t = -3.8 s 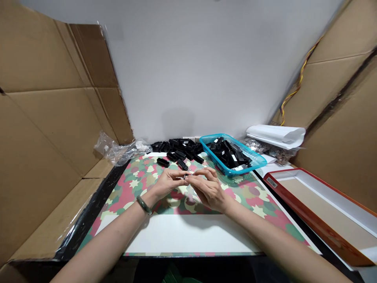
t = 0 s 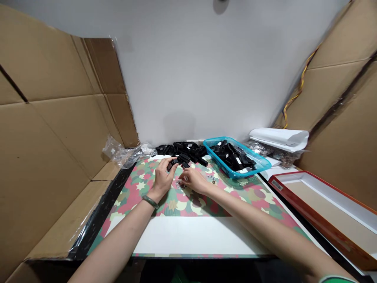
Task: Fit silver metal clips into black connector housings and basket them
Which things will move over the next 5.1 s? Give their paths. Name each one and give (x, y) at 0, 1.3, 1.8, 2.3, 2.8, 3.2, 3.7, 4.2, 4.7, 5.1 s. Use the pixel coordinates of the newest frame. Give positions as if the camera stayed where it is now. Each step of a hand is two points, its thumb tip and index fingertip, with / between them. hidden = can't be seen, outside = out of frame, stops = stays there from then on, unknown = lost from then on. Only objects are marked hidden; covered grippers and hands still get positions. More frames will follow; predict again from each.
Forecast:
black connector housing: (172, 164) (185, 170) (187, 173) (186, 170) (191, 176) (191, 179) (191, 178) (188, 176) (187, 176) (192, 169)
silver metal clip: (183, 180) (190, 166) (191, 168) (189, 168) hidden hidden hidden hidden hidden hidden
left hand: (176, 163)/(177, 159) (187, 173)/(188, 167) (189, 175)/(192, 170) (189, 173)/(187, 167) (186, 172)/(188, 169) (187, 174)/(189, 171) (187, 173)/(188, 171) (183, 170)/(183, 171) (182, 173)/(183, 167) (186, 168)/(187, 167)
right hand: (181, 181)/(179, 181) (191, 170)/(192, 166) (191, 173)/(192, 168) (190, 172)/(188, 168) (191, 183)/(187, 176) (190, 182)/(184, 175) (189, 182)/(184, 173) (191, 181)/(183, 173) (191, 182)/(181, 176) (193, 169)/(192, 164)

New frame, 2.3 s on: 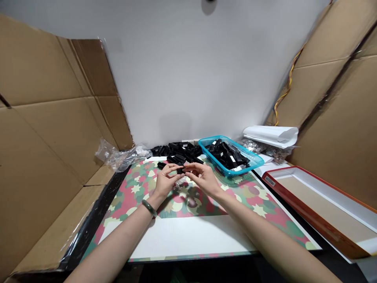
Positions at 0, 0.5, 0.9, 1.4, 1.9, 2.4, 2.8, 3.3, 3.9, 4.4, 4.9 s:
black connector housing: (181, 171) (186, 176) (186, 179) (186, 178) (182, 176) (182, 176) (187, 170) (189, 173) (185, 168) (201, 164) (227, 147)
left hand: (184, 173)/(183, 167) (181, 172)/(183, 170) (182, 174)/(184, 171) (181, 173)/(183, 171) (178, 171)/(178, 172) (177, 173)/(178, 168) (181, 168)/(182, 167) (185, 173)/(181, 167) (182, 169)/(178, 169) (180, 166)/(180, 169) (175, 165)/(175, 168)
right hand: (185, 172)/(183, 168) (185, 183)/(181, 176) (185, 182)/(178, 175) (184, 183)/(178, 173) (186, 182)/(177, 173) (185, 182)/(176, 177) (188, 169)/(187, 164) (189, 166)/(188, 167) (185, 172)/(187, 170) (202, 161)/(200, 163) (222, 149)/(220, 144)

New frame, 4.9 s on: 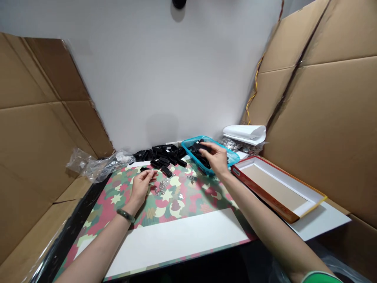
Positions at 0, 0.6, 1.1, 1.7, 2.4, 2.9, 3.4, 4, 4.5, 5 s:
black connector housing: (166, 171) (166, 172) (162, 176) (168, 183) (167, 177) (171, 184) (172, 184) (169, 181) (169, 182) (172, 181)
left hand: (155, 170)/(156, 173) (166, 174)/(173, 171) (162, 171)/(159, 170) (167, 176)/(165, 178) (166, 177)/(163, 174) (170, 184)/(173, 180) (170, 185)/(174, 180) (172, 184)/(175, 176) (171, 184)/(174, 176) (170, 181)/(172, 174)
right hand: (199, 150)/(199, 145) (180, 174)/(177, 173) (177, 176)/(176, 176) (172, 178)/(173, 177) (174, 176)/(176, 175) (174, 179)/(174, 177) (173, 182)/(173, 178) (172, 180)/(173, 175) (171, 180)/(173, 177) (174, 177)/(171, 177)

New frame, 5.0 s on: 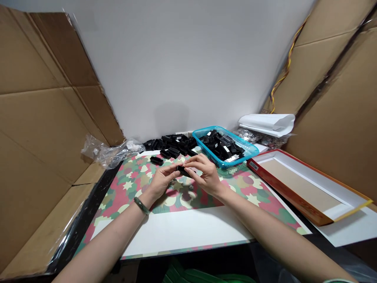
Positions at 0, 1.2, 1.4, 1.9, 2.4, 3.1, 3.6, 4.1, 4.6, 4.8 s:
right hand: (186, 168)/(183, 167) (182, 178)/(178, 173) (182, 178)/(177, 173) (183, 178)/(178, 172) (184, 179)/(178, 177) (184, 178)/(177, 175) (183, 174)/(178, 162) (184, 166)/(183, 159) (184, 165)/(184, 165) (184, 165)/(187, 169)

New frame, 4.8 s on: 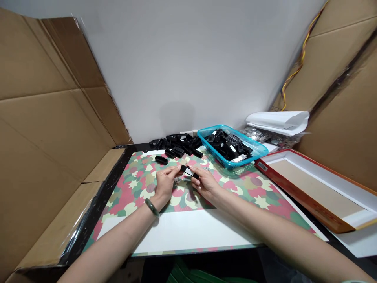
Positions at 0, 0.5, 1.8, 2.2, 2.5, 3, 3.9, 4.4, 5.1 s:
black connector housing: (190, 171) (189, 171) (183, 168) (169, 162) (163, 159) (167, 163) (182, 169) (183, 170) (175, 164)
left hand: (182, 166)/(183, 168) (181, 165)/(181, 167) (177, 163)/(176, 159) (175, 163)/(175, 157) (166, 159)/(167, 153) (173, 162)/(172, 157) (181, 172)/(183, 166) (183, 173)/(184, 167) (177, 166)/(176, 161)
right hand: (189, 165)/(192, 169) (190, 162)/(189, 165) (187, 166)/(187, 171) (192, 160)/(190, 163) (183, 173)/(181, 173) (179, 172)/(179, 172) (186, 168)/(186, 163) (187, 167)/(186, 164) (198, 157)/(197, 155)

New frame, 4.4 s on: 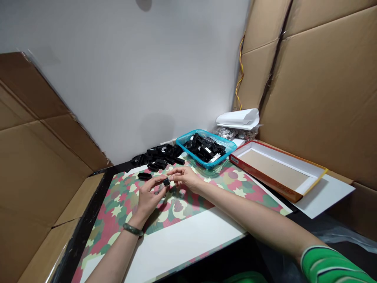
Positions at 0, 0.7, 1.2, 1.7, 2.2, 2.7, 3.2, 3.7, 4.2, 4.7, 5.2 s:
black connector housing: (165, 182) (156, 178) (153, 177) (155, 178) (170, 182) (168, 184) (172, 186) (170, 186) (171, 185) (170, 182) (168, 184)
silver metal clip: hidden hidden hidden (183, 173) (166, 177) (164, 179) (165, 179) hidden hidden hidden hidden
left hand: (165, 185)/(166, 179) (159, 180)/(158, 175) (155, 179)/(155, 174) (159, 180)/(158, 175) (168, 185)/(164, 179) (169, 187)/(166, 180) (168, 186)/(166, 180) (168, 186)/(167, 178) (166, 186)/(166, 177) (166, 184)/(167, 175) (164, 183)/(165, 177)
right hand: (168, 179)/(168, 176) (177, 165)/(177, 164) (172, 174)/(168, 176) (187, 175)/(184, 177) (168, 175)/(169, 177) (167, 180)/(167, 184) (168, 180)/(169, 184) (166, 180)/(167, 182) (166, 179)/(168, 178) (167, 178)/(166, 176) (167, 181)/(163, 176)

